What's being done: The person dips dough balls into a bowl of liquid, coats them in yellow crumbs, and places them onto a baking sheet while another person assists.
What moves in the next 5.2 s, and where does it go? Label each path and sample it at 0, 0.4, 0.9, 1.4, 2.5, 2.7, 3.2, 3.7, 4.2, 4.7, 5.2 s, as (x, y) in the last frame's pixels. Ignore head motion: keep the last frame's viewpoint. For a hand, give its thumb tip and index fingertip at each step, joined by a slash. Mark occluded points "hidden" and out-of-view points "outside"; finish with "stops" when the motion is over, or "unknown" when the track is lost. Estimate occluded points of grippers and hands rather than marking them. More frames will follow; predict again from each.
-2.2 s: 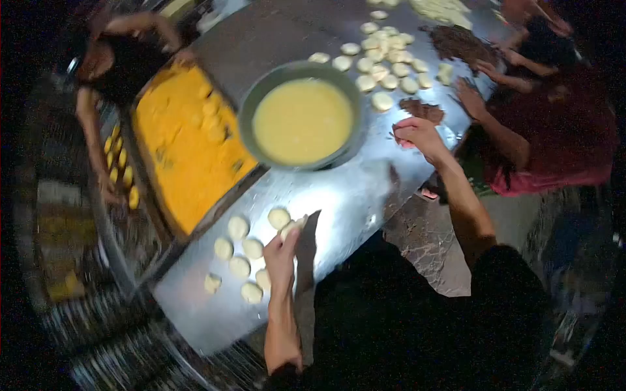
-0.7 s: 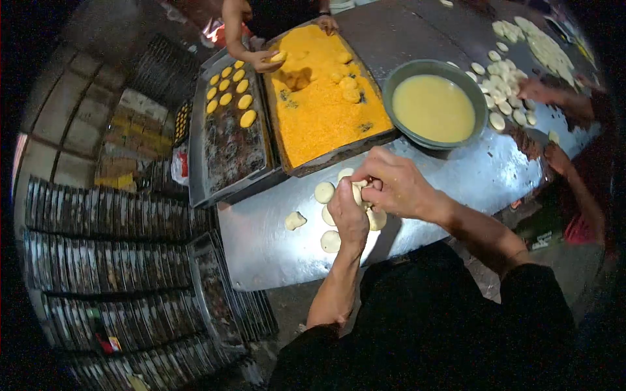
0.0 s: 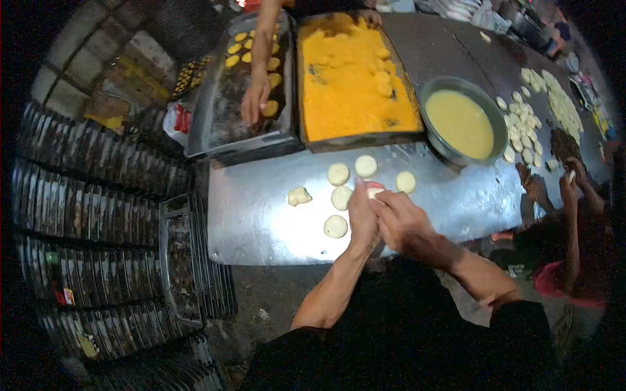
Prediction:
filled dough ball: (375, 193) (426, 232) (409, 197) (389, 161) stops
piece of pale dough: (299, 196) (305, 195) (308, 210) (326, 210) (435, 191) (438, 189) (457, 182) (414, 191) (423, 177) (428, 181) (443, 226)
left hand: (360, 180)/(383, 187) (303, 186)/(296, 177) (305, 198)/(302, 198) (325, 205)/(326, 198) (436, 190)/(436, 187) (440, 188)/(437, 182) (450, 180)/(454, 182) (414, 194)/(414, 180) (413, 161)/(423, 172) (420, 162)/(426, 168) (399, 223)/(399, 219)
right hand: (380, 218)/(376, 205) (427, 241)/(428, 233) (408, 211)/(413, 188) (397, 171)/(395, 157) (528, 184)/(532, 179) (521, 191)/(525, 186) (467, 188)/(465, 181) (421, 214)/(421, 205) (428, 185)/(426, 166) (430, 181)/(427, 172) (444, 230)/(445, 228)

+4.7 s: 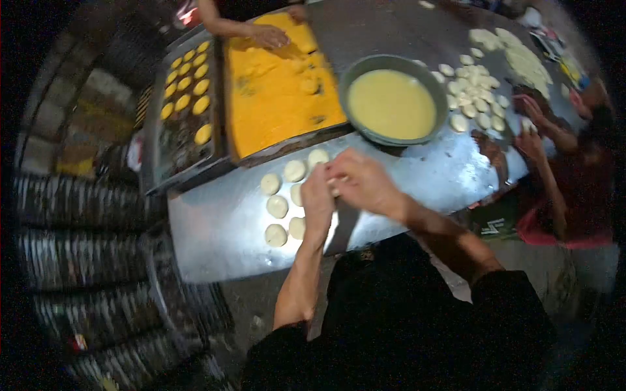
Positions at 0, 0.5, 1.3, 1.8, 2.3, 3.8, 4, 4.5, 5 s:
filled dough ball: (318, 158) (318, 158) (318, 158) (318, 158) (318, 158) (318, 158) (316, 161) (304, 173) (370, 136)
piece of pale dough: (334, 183) (384, 217) (390, 207) (394, 200) hidden hidden hidden hidden hidden
round dough ball: (270, 183) (270, 183) (270, 183) (270, 183) (270, 183) (270, 183) (270, 183) (265, 199) (288, 149)
round dough ball: (294, 171) (294, 171) (294, 171) (294, 171) (294, 171) (294, 171) (294, 171) (289, 176) (356, 131)
round dough ball: (297, 195) (297, 195) (297, 195) (297, 195) (297, 195) (297, 195) (297, 195) (297, 195) (348, 148)
round dough ball: (277, 206) (277, 206) (277, 206) (277, 206) (277, 206) (277, 206) (277, 206) (277, 206) (297, 183)
round dough ball: (276, 235) (276, 235) (276, 235) (276, 235) (270, 253) hidden hidden hidden hidden
left hand: (320, 165)/(336, 167) (325, 226)/(329, 221) (276, 245)/(278, 241) (327, 217)/(323, 209) (258, 239)/(262, 242) (303, 164)/(297, 159) (259, 191)/(253, 194) (261, 195)/(253, 203) (284, 146)/(272, 151)
right hand: (336, 183)/(331, 174) (386, 222)/(388, 219) (353, 210)/(348, 188) (403, 205)/(400, 198) (341, 179)/(341, 163) (350, 157)/(354, 154) (312, 157)/(323, 145) (288, 180)/(295, 168) (354, 145)/(367, 134)

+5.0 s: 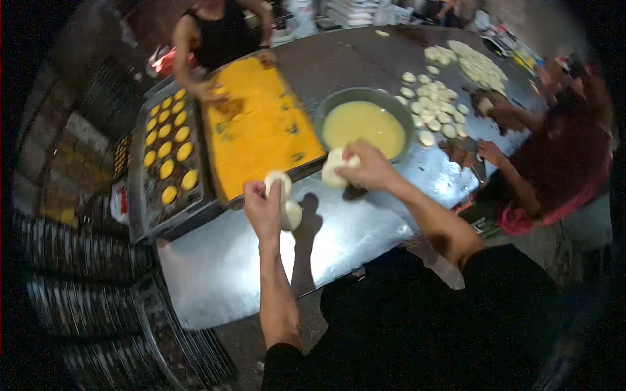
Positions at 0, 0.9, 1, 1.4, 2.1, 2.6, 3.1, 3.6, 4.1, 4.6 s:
handful of dough balls: hidden (426, 116) (426, 116) (418, 122) (431, 97) (366, 119) hidden hidden hidden hidden
large handful of dough balls: hidden hidden hidden hidden hidden (433, 108) (433, 108) (428, 110) (438, 104) (390, 108)
left hand: (275, 180)/(264, 186) (408, 93)/(401, 88) (414, 91)/(406, 88) (397, 103)/(390, 106) (427, 91)/(423, 86) (363, 118)/(356, 123) (417, 79)/(414, 80) (414, 95)/(404, 96) (437, 90)/(433, 89) (382, 91)/(374, 92)
right hand: (338, 172)/(348, 161) (431, 125)/(436, 122) (439, 118)/(444, 113) (428, 121)/(429, 119) (436, 98)/(434, 91) (374, 116)/(371, 109) (454, 134)/(456, 129) (445, 107)/(447, 111) (449, 104)/(443, 102) (407, 107)/(392, 100)

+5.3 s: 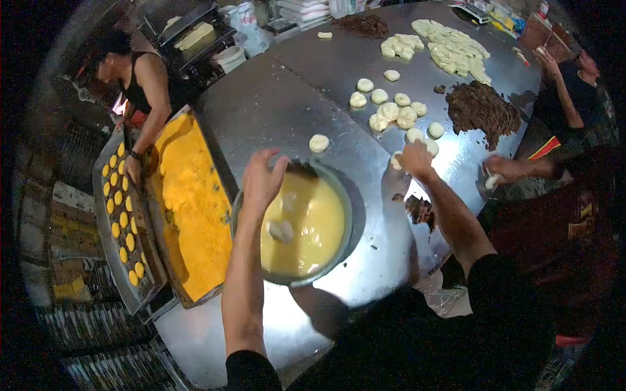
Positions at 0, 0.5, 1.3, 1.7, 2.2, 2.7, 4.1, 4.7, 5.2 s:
round dough ball: (319, 144) (324, 145) (268, 239) hidden hidden hidden hidden hidden hidden
handful of dough balls: hidden hidden (425, 150) (425, 150) (425, 150) (425, 150) (386, 152) (407, 148) (403, 145)
left hand: (285, 160)/(276, 152) (320, 143)/(319, 144) (264, 247)/(254, 234) (239, 253)/(232, 244) (370, 123)/(365, 116) (405, 114)/(397, 109) (335, 149)/(329, 140) (363, 82)/(351, 80) (359, 88)/(353, 84)
right hand: (397, 156)/(404, 147) (375, 129)/(375, 118) (312, 231)/(308, 219) (333, 231)/(331, 221) (428, 120)/(438, 120) (409, 122)/(408, 111) (385, 143)/(400, 139) (409, 134)/(408, 134) (400, 132)/(403, 129)

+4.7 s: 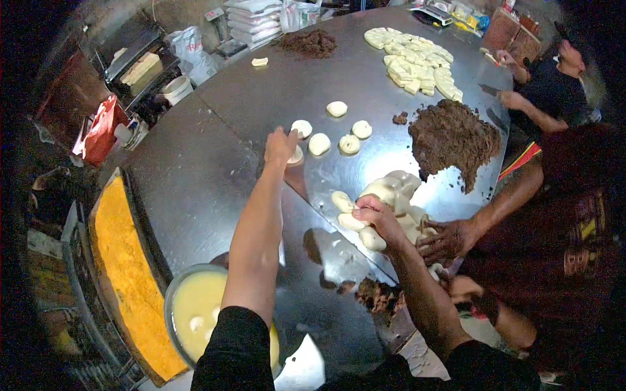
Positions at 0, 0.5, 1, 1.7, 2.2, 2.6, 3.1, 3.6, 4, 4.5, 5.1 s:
handful of dough balls: (356, 220) (345, 228) (230, 326) hidden hidden hidden hidden hidden hidden hidden hidden
pair of dough balls: (297, 142) (280, 161) (205, 337) hidden hidden hidden hidden hidden hidden hidden hidden
handful of dough balls: (341, 133) (341, 133) (341, 133) (340, 133) (332, 126) (309, 160) (203, 339) hidden hidden hidden hidden
tray of yellow crumbs: (132, 279) (132, 279) (132, 279) (132, 279) (132, 279) (132, 279) (132, 279) (132, 279) (139, 301) (130, 321) (135, 312)
crumb-coated dough balls: hidden hidden hidden hidden hidden hidden hidden hidden (117, 295) (117, 295) (126, 284)
left hand: (295, 129)/(282, 127) (278, 152)/(271, 145) (200, 342)/(191, 332) (185, 349)/(172, 338) (185, 350)/(175, 339) (184, 353)/(171, 341) outside/(170, 390) outside outside/(163, 390) outside (110, 294)/(111, 290)
right hand: (354, 211)/(355, 206) (335, 221)/(340, 214) (229, 328)/(224, 317) (348, 125)/(363, 120) (327, 112)/(334, 106) (295, 157)/(296, 150) (211, 354)/(202, 340) outside (175, 385)/(182, 376) (151, 346)/(141, 329) (114, 261)/(121, 241)

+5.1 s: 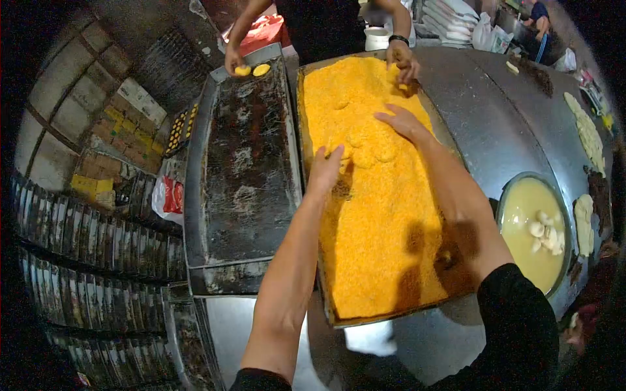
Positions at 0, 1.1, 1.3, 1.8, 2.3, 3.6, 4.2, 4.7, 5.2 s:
crumb-coated dough balls: (364, 152) (363, 193) (386, 210) (398, 219) (368, 104) (359, 111) stops
left hand: (342, 146)/(321, 147) (357, 223)/(335, 206) (361, 226)/(341, 210) (389, 197)/(396, 200) (378, 124)/(356, 124) (363, 237)/(358, 220) (376, 278)/(367, 251) (480, 322)/(479, 299) (542, 253)/(549, 232)
right hand: (377, 115)/(388, 106) (350, 157)/(347, 143) (381, 193)/(380, 176) (390, 198)/(394, 192) (399, 125)/(406, 116) (375, 209)/(365, 190) (439, 257)/(436, 238) (528, 276)/(535, 245) (565, 258)/(562, 246)

